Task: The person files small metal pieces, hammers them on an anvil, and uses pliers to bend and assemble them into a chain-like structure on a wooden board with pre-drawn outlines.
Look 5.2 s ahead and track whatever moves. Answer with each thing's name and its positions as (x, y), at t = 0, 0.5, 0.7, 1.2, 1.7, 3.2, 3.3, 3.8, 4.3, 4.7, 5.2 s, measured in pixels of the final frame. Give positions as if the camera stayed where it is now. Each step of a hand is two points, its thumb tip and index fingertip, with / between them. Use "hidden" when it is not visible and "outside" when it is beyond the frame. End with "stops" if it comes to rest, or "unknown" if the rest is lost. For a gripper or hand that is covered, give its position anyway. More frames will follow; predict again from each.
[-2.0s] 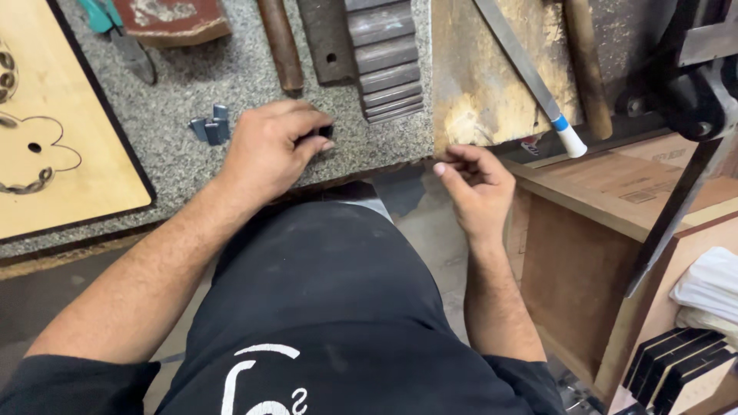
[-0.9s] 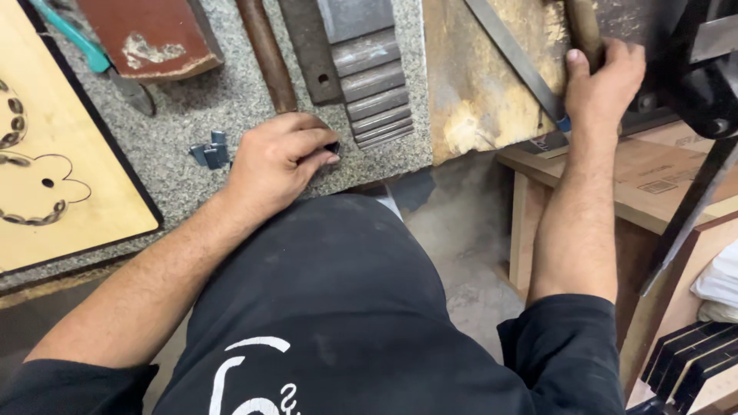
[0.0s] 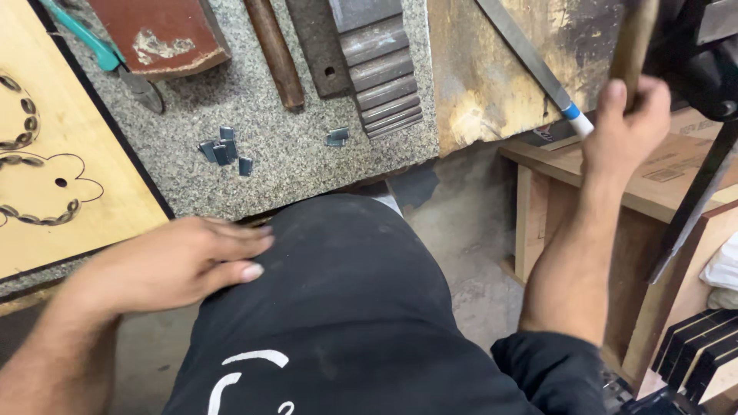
wooden-handled hammer: (634, 40) (562, 169) (543, 184) (510, 212) (481, 176) (410, 147) (420, 152) (415, 150) (428, 157) (416, 158) (455, 155)
small blue steel piece: (339, 134) (343, 126) (348, 112) (368, 58) (344, 35) (348, 50) (349, 51) (347, 45) (354, 46) (351, 54) (322, 52)
left hand: (265, 272)/(275, 245) (342, 135)/(337, 128) (345, 137)/(337, 129) (364, 63)/(359, 42) (334, 40)/(313, 5) (331, 50)/outside (331, 50)/outside (332, 51)/outside (334, 52)/outside (333, 53)/outside (309, 65)/(330, 37)
right hand: (616, 85)/(620, 91) (557, 192)/(522, 183) (531, 210)/(501, 201) (457, 258)/(475, 230) (437, 253)/(458, 201) (414, 248)/(448, 200) (414, 248)/(453, 195) (419, 253)/(452, 198) (420, 254)/(464, 203) (420, 254)/(454, 199) (435, 245)/(480, 191)

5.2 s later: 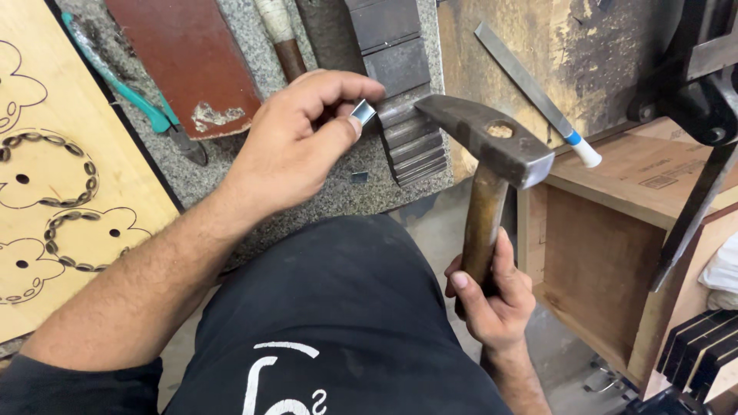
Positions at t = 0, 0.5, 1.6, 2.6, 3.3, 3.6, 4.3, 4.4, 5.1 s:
wooden-handled hammer: (487, 202) (472, 200) (460, 211) (456, 205) (511, 193) (521, 200) (515, 201) (514, 202) (475, 204)
small blue steel piece: (363, 113) (360, 110) (374, 108) (377, 104) (374, 177) (373, 199) stops
small blue steel piece: (359, 176) (359, 176) (359, 176) (359, 176) (359, 176) (362, 173) (391, 106) stops
left hand: (350, 123)/(368, 97) (355, 111)/(349, 100) (365, 105)/(343, 72) (362, 108)/(340, 68) (350, 200)/(352, 189) (361, 184)/(358, 171) (382, 110)/(380, 88) (380, 109)/(366, 77) (382, 110)/(359, 69)
right hand: (458, 274)/(500, 225) (448, 270)/(486, 223) (439, 275)/(480, 231) (440, 280)/(477, 234) (481, 278)/(525, 228) (491, 284)/(534, 237) (485, 283)/(529, 238) (483, 282)/(529, 235) (457, 277)/(495, 233)

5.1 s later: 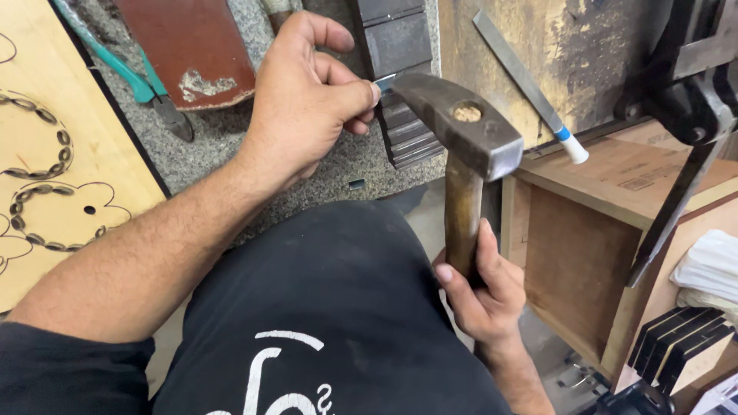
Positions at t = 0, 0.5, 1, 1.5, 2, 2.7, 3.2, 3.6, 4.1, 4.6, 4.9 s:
wooden-handled hammer: (464, 194) (477, 208) (479, 197) (469, 188) (488, 187) (482, 183) (483, 186) (481, 186) (458, 201) (471, 213) (481, 219)
small blue steel piece: (385, 84) (390, 88) (389, 86) (392, 77) (389, 84) (365, 86) (371, 90) (383, 89) stops
left hand: (372, 88)/(350, 42) (373, 86)/(349, 41) (373, 84)/(346, 33) (374, 83)/(348, 37) (373, 86)/(351, 45) (361, 91)/(360, 68) (364, 88)/(365, 68) (370, 90)/(371, 78) (370, 89)/(367, 84) stops
right hand: (441, 269)/(482, 224) (444, 267)/(487, 218) (448, 273)/(490, 221) (446, 272)/(486, 223) (457, 272)/(501, 221) (451, 263)/(493, 213) (449, 263)/(495, 216) (448, 262)/(494, 214) (436, 269)/(476, 225) (443, 273)/(486, 230) (448, 278)/(500, 244)

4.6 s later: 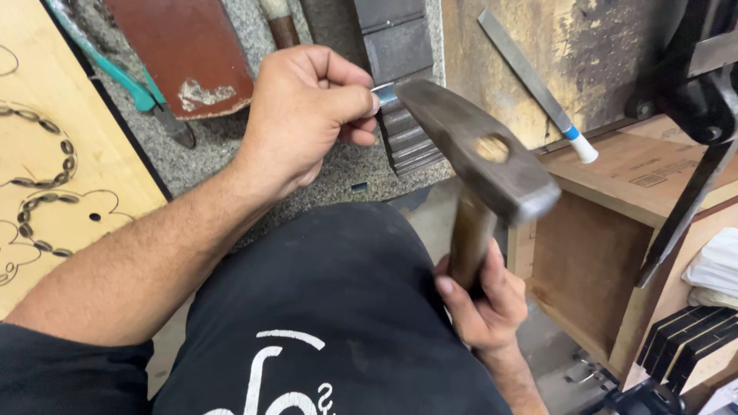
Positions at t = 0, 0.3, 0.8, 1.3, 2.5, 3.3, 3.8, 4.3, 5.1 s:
wooden-handled hammer: (475, 217) (485, 223) (469, 207) (465, 203) (507, 106) (507, 143) stops
small blue steel piece: (359, 187) (359, 187) (359, 187) (359, 187) (359, 187) (338, 243) (275, 274) hidden hidden
small blue steel piece: (384, 95) (386, 92) (386, 95) (383, 90) (332, 167) (327, 251) (255, 302) hidden hidden
left hand: (369, 93)/(365, 89) (370, 92)/(366, 88) (372, 93)/(366, 90) (371, 93)/(367, 89) (321, 164)/(327, 150) (319, 260)/(322, 241) (261, 314)/(255, 287) (80, 291)/(89, 261) (12, 264)/(32, 242)
right hand: (447, 276)/(490, 234) (452, 281)/(505, 248) (444, 276)/(489, 230) (445, 280)/(485, 235) (503, 160)/(534, 122) (344, 248)/(346, 244) (275, 282)/(276, 279) (86, 286)/(12, 278) (28, 256)/outside

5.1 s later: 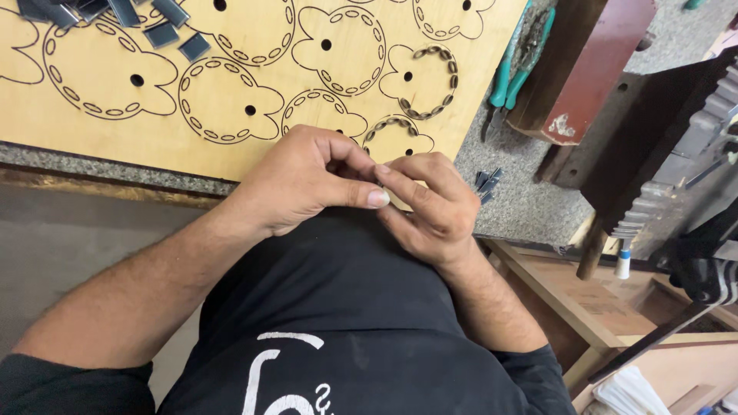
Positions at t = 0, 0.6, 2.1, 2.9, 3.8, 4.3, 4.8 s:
left hand: (378, 197)/(379, 183) (385, 192)/(385, 167) (384, 180)/(392, 161) (380, 176)/(385, 156) (380, 179)/(385, 159) (376, 174)/(381, 153) (375, 175)/(381, 156)
right hand: (377, 193)/(382, 166) (384, 183)/(405, 155) (398, 185)/(396, 172) (409, 182)/(404, 167) (398, 178)/(396, 170) (397, 185)/(397, 170) (388, 193)/(391, 174)

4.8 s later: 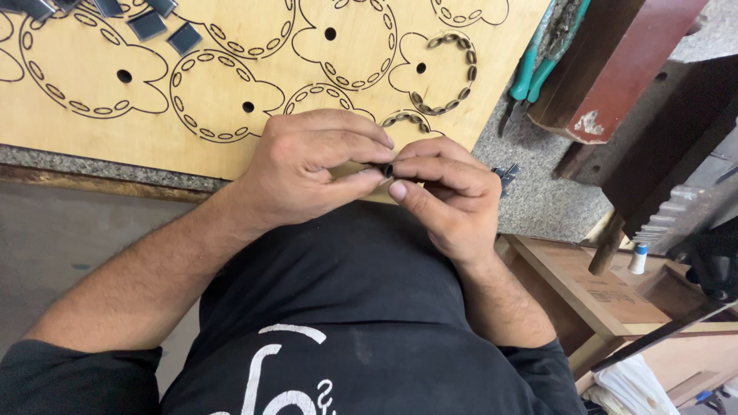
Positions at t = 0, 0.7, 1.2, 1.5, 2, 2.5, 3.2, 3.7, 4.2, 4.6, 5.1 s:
wooden-handled hammer: (610, 239) (610, 239) (610, 239) (610, 239) (610, 239) (610, 239) (610, 239) (610, 239) (605, 215) (640, 239) (643, 287)
small blue steel piece: (391, 171) (387, 166) (393, 178) (393, 177) (397, 178) (413, 184) (523, 229) (541, 214) (530, 215) stops
small blue steel piece: (385, 169) (381, 165) (379, 162) (379, 163) (374, 153) (418, 193) (540, 242) (590, 250) (662, 223) (646, 195) (650, 197)
left hand: (382, 173)/(388, 154) (378, 168)/(382, 147) (375, 171)/(379, 147) (374, 172)/(379, 146) (373, 164)/(373, 136) (411, 198)/(423, 176) (533, 252)/(538, 238) (585, 252)/(591, 241) (659, 222)/(663, 205) (639, 191)/(651, 164) (639, 191)/(654, 165)
right hand: (395, 191)/(399, 172) (394, 197)/(394, 168) (400, 192)/(404, 161) (399, 192)/(401, 162) (400, 189)/(405, 162) (416, 210)/(429, 187) (548, 246)/(544, 245) (567, 235)/(576, 230) (583, 255)/(607, 254) (597, 280)/(605, 267) (589, 333)/(652, 319)

